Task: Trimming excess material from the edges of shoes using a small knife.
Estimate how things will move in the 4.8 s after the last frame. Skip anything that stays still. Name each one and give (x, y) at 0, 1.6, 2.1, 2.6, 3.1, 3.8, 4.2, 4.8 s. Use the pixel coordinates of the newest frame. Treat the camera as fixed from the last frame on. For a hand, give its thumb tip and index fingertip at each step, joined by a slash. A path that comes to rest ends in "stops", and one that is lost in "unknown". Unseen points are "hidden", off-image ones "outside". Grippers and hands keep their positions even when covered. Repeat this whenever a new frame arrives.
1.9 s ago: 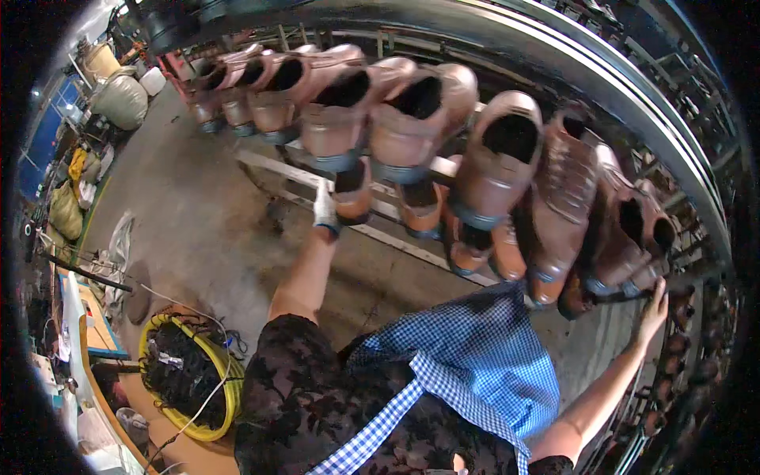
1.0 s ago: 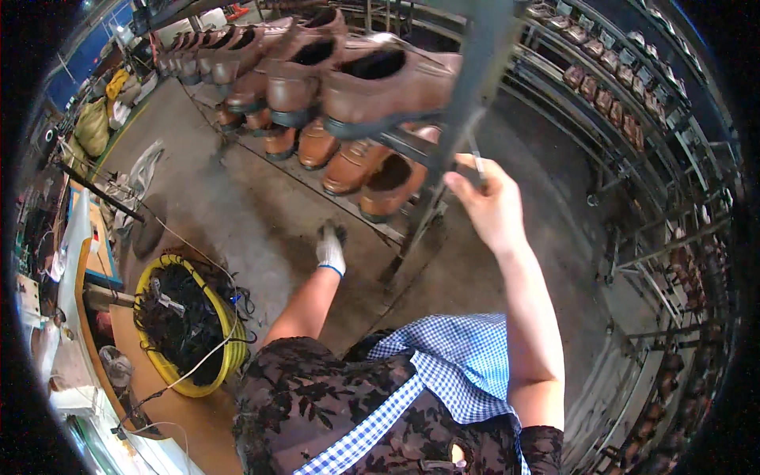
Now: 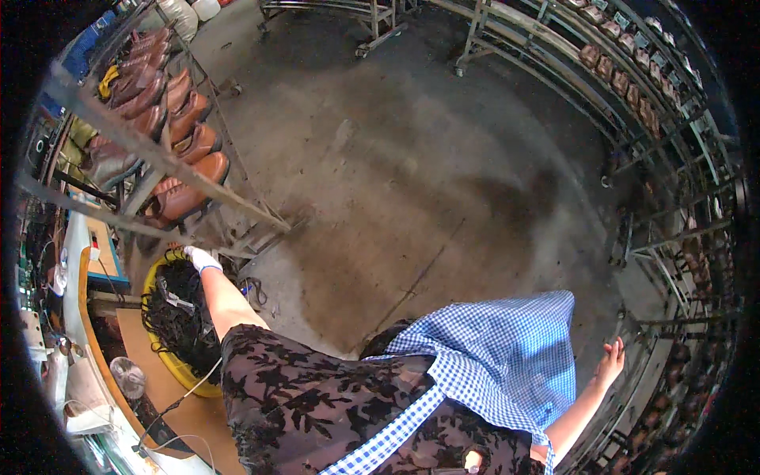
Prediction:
left hand: (204, 254)/(192, 243) (521, 335)/(513, 331) (604, 366)/(600, 368) (644, 382)/(635, 380) (662, 379)/(653, 383) (660, 373)/(655, 376) (647, 379)/(641, 385) (663, 386)/(664, 381)
right hand: (613, 341)/(613, 336) outside (532, 472)/(526, 462) (552, 442)/(544, 438) (552, 442)/(542, 440) (549, 444)/(539, 444) (553, 438)/(542, 438) (547, 441)/(538, 441)

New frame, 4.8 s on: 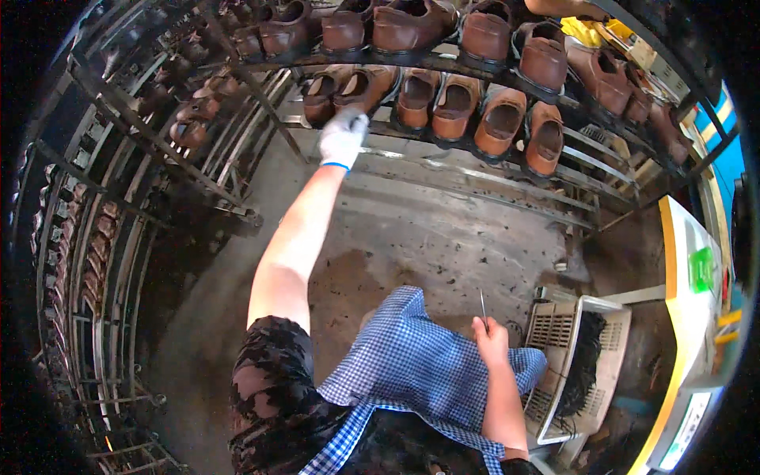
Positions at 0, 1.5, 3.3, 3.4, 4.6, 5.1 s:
small knife with yellow handle: (484, 313) (481, 420) (448, 382) (448, 383) (486, 378) (491, 363)
brown leather shoe with black sole: (318, 97) (428, 363) (394, 370) stops
left hand: (363, 117)/(358, 115) (442, 393)/(456, 380) (432, 384)/(442, 379) (432, 383)/(442, 379) (437, 383)/(438, 373) (434, 385)/(437, 370)
right hand: (475, 319)/(476, 326) (485, 405)/(486, 400) (458, 386)/(458, 379) (459, 387)/(459, 379) (462, 380)/(463, 372) (463, 379)/(464, 373)

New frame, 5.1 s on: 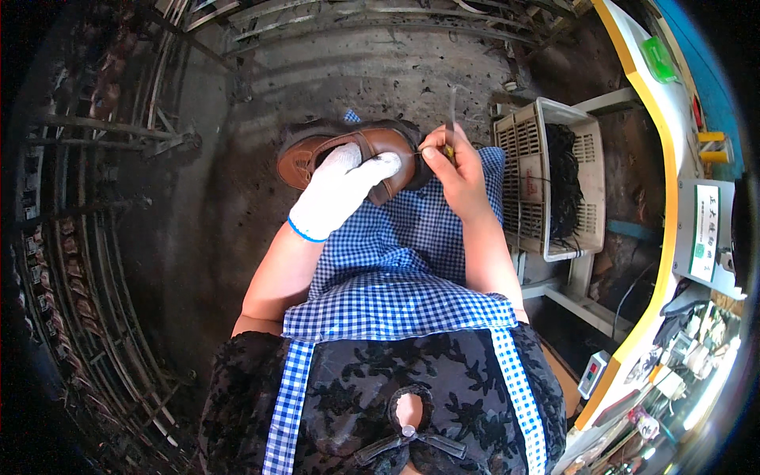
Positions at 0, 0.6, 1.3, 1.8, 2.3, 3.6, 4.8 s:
small knife with yellow handle: (450, 128) (478, 131) hidden hidden (471, 195) (497, 192) hidden
brown leather shoe with black sole: (347, 156) (355, 171) (333, 121) (432, 146) (425, 384) (482, 360) (248, 83)
left hand: (394, 163)/(395, 154) (392, 166)/(396, 161) (405, 217)/(405, 209) (392, 140)/(374, 85) (426, 194)/(435, 125) (447, 228)/(450, 166) (329, 169)/(307, 149)
right hand: (425, 153)/(424, 147) (438, 147)/(437, 144) (436, 162)/(412, 143) (429, 173)/(413, 160) (470, 174)/(465, 149) (490, 204)/(496, 191) (365, 138)/(361, 117)

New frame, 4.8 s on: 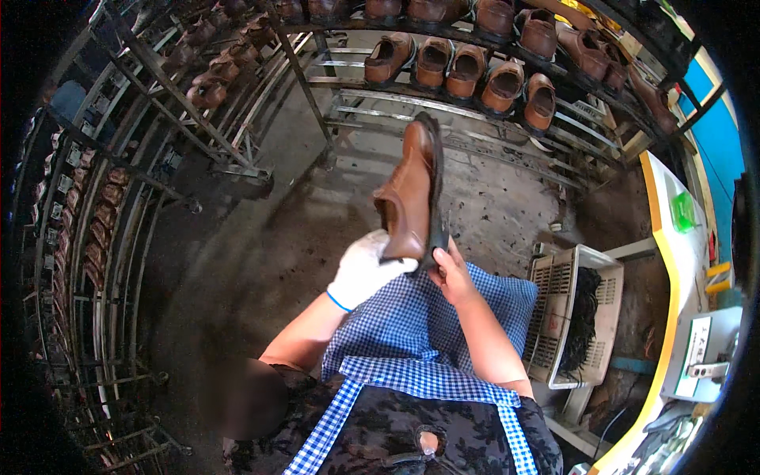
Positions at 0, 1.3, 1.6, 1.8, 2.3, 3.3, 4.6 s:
small knife with yellow handle: hidden hidden hidden hidden (482, 319) hidden (477, 352)
brown leather shoe with black sole: (412, 194) (323, 65) stops
brown leather shoe with black sole: (388, 57) (377, 110) (452, 216) (465, 238) (451, 261) (459, 231) (435, 344)
left hand: (411, 264)/(396, 243) (382, 111)/(373, 113) (424, 192)/(443, 187) (464, 237)/(473, 228) (461, 292)/(483, 275) (452, 299)/(453, 251) (465, 339)/(481, 286)
right hand: (438, 249)/(437, 230) (457, 266)/(458, 254) (451, 247)/(477, 205) (476, 278)/(497, 239) (510, 302)/(512, 285) (503, 285)/(464, 270) (493, 336)/(502, 324)

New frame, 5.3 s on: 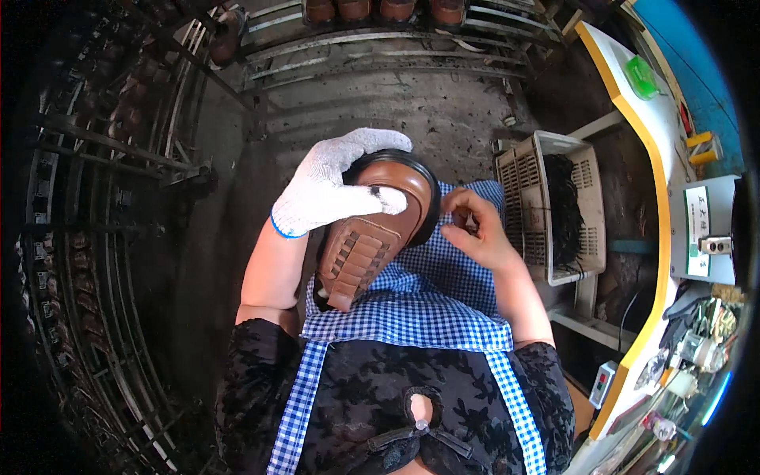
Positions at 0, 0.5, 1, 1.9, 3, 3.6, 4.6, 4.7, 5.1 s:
small knife with yellow handle: hidden hidden hidden (427, 158) hidden (438, 228) (461, 186) hidden hidden
brown leather shoe with black sole: (378, 223) (370, 178) (434, 171) (259, 35) (249, 33) stops
brown leather shoe with black sole: (319, 11) (319, 11) (319, 11) (319, 11) (364, 120) (366, 190) (361, 197) (352, 177) (366, 188)
left hand: (398, 208)/(399, 148) (336, 95)/(345, 96) (365, 124)/(358, 95) (240, 48)/(252, 47) (316, 93)/(335, 87) (418, 207)/(425, 183) (419, 267)/(425, 245) (421, 284)/(424, 259) (323, 151)/(279, 110)
right hand: (440, 239)/(442, 211) (423, 161)/(400, 157) (430, 140)/(404, 146) (415, 167)/(407, 167) (381, 169)/(406, 112) (453, 209)/(442, 182) (455, 215)/(434, 187) (446, 210)/(422, 203) (438, 219)/(414, 221)

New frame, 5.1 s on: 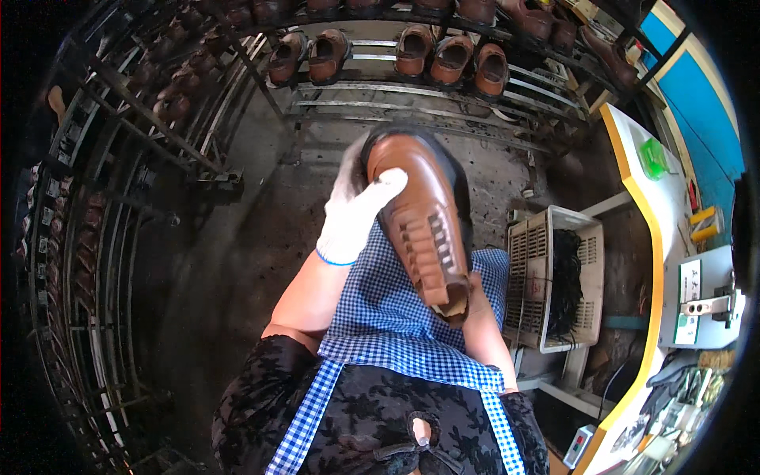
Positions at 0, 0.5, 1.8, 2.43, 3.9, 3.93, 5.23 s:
small knife with yellow handle: hidden hidden (485, 253) (470, 297) (466, 319) (468, 319) (468, 277)
brown leather shoe with black sole: (422, 220) (406, 263) (410, 279) (415, 292) (423, 308) (423, 308) (415, 297)
left hand: (401, 181)/(368, 137) (431, 244)/(437, 194) (444, 272)/(442, 221) (454, 291)/(471, 245) (457, 315)/(469, 271) (456, 316)/(469, 271) (449, 291)/(452, 247)
right hand: (458, 266)/(436, 263) (483, 250)/(487, 228) (512, 277)/(500, 257) (504, 290)/(504, 278) (493, 312)/(501, 298) (495, 312)/(503, 297) (488, 302)/(479, 280)

